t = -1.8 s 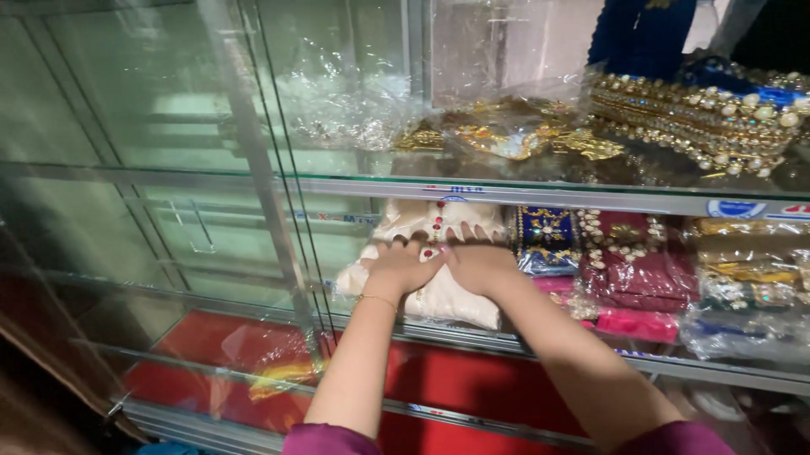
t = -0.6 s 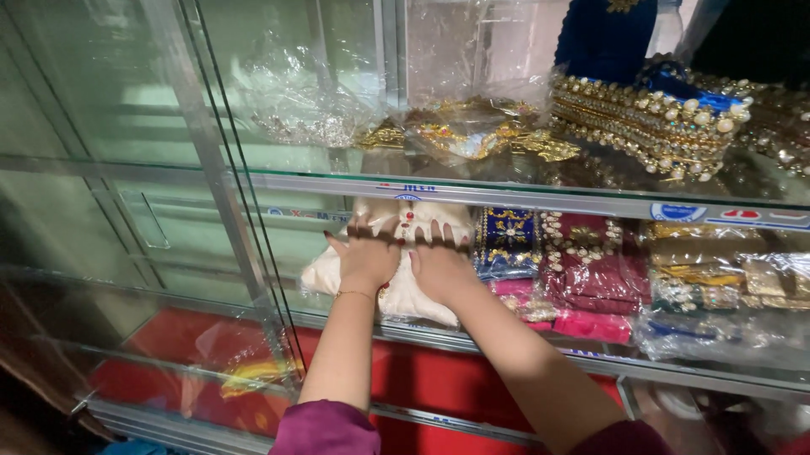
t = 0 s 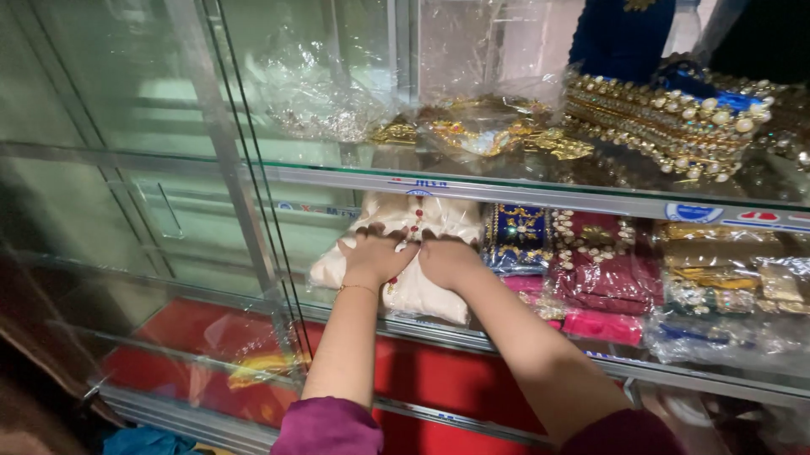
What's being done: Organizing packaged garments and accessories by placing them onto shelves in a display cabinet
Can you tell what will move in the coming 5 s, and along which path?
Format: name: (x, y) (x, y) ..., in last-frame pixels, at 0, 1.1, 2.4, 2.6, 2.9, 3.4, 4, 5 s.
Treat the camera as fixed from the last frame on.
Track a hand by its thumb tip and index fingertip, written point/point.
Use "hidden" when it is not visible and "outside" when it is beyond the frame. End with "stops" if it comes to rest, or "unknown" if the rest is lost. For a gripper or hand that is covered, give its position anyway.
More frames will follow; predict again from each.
cream garment with red buttons in plastic bag: (405, 257) (403, 261) (404, 255) (404, 255) (404, 254) (389, 252) (383, 246) (380, 251)
left hand: (416, 243)/(405, 232) (414, 238)/(403, 233) (417, 236)/(403, 225) (428, 235)/(408, 223) (418, 213)/(404, 212) (408, 215)/(395, 215) (388, 258)/(385, 250) (392, 295)/(392, 271)
right hand: (425, 249)/(428, 241) (420, 246)/(430, 233) (422, 225)/(426, 209) (420, 227)/(422, 210) (422, 222)/(425, 208) (411, 256)/(415, 262) (406, 275)/(406, 255) (401, 307)/(412, 282)

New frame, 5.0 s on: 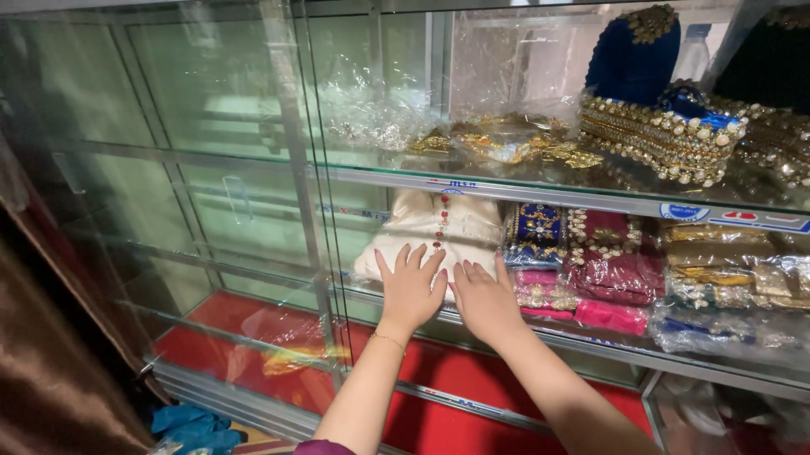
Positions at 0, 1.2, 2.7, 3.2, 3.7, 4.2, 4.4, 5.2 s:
left hand: (444, 273)/(444, 255) (426, 325)/(421, 293) outside outside outside outside outside outside
right hand: (450, 285)/(458, 267) (451, 325)/(440, 287) outside outside outside outside outside outside

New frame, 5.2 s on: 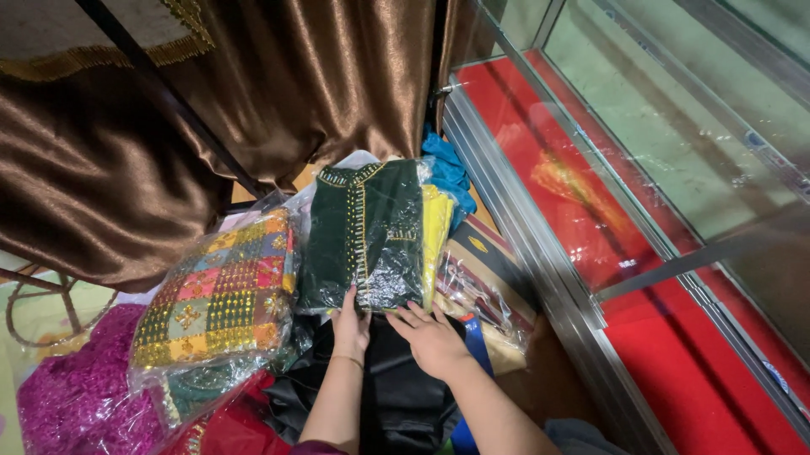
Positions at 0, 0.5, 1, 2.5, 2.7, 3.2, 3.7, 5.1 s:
dark green beaded garment in plastic bag: (363, 236) (364, 252) (369, 292) (401, 323) (403, 324) (407, 331) (414, 337) (454, 340)
left hand: (350, 289)/(351, 296) (364, 310)/(372, 307) (367, 353)/(385, 345) (309, 332)/(332, 357) (344, 318)/(337, 329) (371, 327)/(349, 341) (377, 337)/(373, 335) (394, 361)/(388, 338)
right hand: (416, 342)/(392, 314) (411, 338)/(393, 307) (428, 312)/(435, 316) (452, 361)/(473, 334) (454, 362)/(478, 325) (461, 367)/(471, 330) (470, 346)/(479, 326) (546, 378)/(548, 333)

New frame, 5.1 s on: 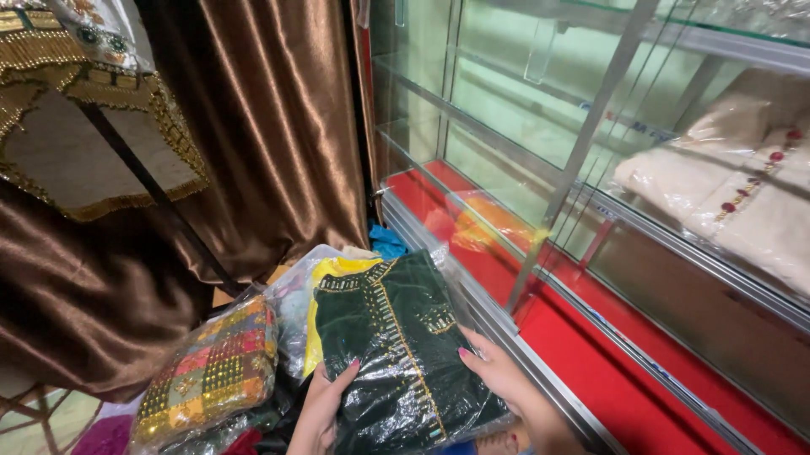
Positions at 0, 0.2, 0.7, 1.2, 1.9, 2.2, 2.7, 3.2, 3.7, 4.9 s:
dark green beaded garment in plastic bag: (399, 351) (413, 345) (507, 337) (642, 351) outside outside outside outside outside outside
left hand: (353, 367)/(348, 358) (367, 365)/(354, 346) (442, 351)/(430, 320) (559, 345)/(542, 311) (699, 309)/(691, 278) (740, 268)/(737, 239) (791, 249)/(789, 214) (794, 178)/(752, 158) (788, 125)/(753, 110) (794, 125)/(755, 116)
right hand: (462, 354)/(461, 327) (487, 362)/(484, 328) (603, 378)/(600, 330) (782, 434)/(773, 372) outside outside outside outside outside outside

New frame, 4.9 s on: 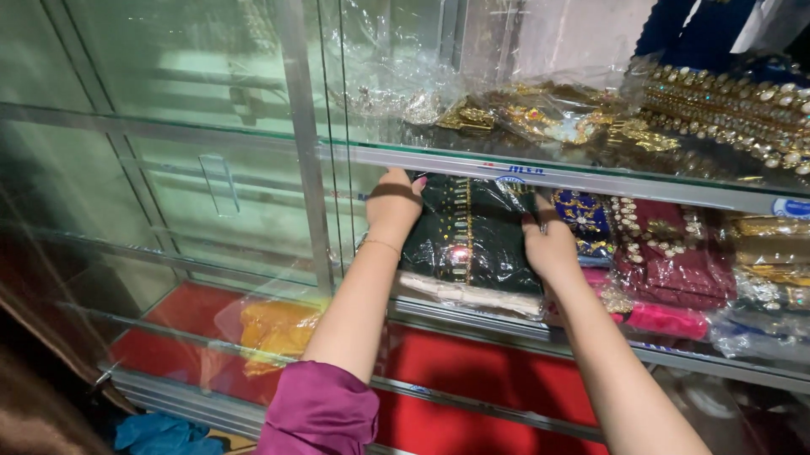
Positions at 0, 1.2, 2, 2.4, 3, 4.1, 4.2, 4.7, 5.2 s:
dark green beaded garment in plastic bag: (464, 225) (454, 230) (450, 232) (452, 233) (455, 236) (448, 230) (447, 229) (448, 226) (454, 226)
left hand: (425, 182)/(399, 179) (461, 195)/(452, 181) (463, 192)/(448, 179) (474, 183)/(448, 178) (480, 180)/(451, 183) (469, 208)/(456, 191) (469, 208)/(455, 192) (463, 205)/(455, 191) (456, 205)/(451, 196)
right hand: (525, 223)/(532, 198) (489, 186)/(500, 166) (472, 188)/(482, 183) (474, 189)/(482, 183) (477, 191)/(484, 184) (470, 189)/(479, 187) (469, 190)/(478, 187) (466, 187)/(470, 183) (468, 195)/(472, 184)

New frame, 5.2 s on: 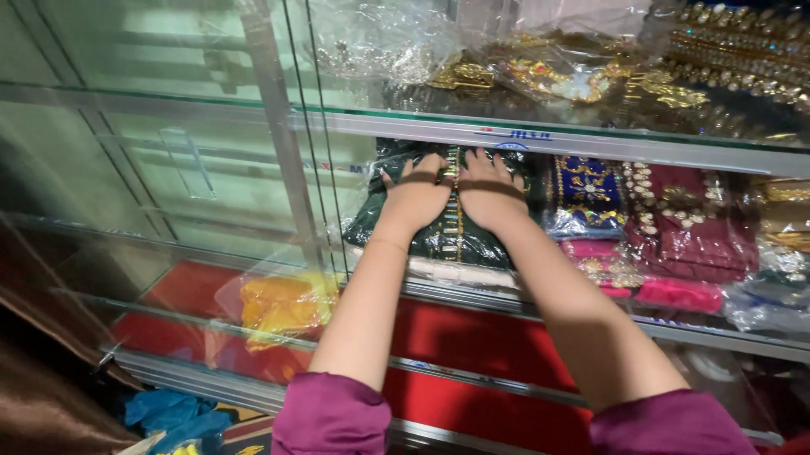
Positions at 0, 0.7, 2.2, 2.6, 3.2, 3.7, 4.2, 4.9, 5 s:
dark green beaded garment in plastic bag: (451, 202) (450, 199) (460, 180) stops
left hand: (453, 179)/(448, 169) (452, 196)/(446, 185) (444, 194)/(443, 181) (442, 198)/(454, 188) (460, 200)/(449, 183) (456, 206)/(440, 195) (458, 200)/(441, 199) (459, 214)/(443, 197) (460, 219)/(443, 194)
right hand: (466, 168)/(470, 154) (466, 171)/(475, 168) (464, 219)/(471, 197) (463, 221)/(472, 217) (462, 225)/(470, 220) (462, 226)/(471, 224) (466, 227)/(473, 223) (466, 232)/(468, 214) (467, 233)/(467, 211)

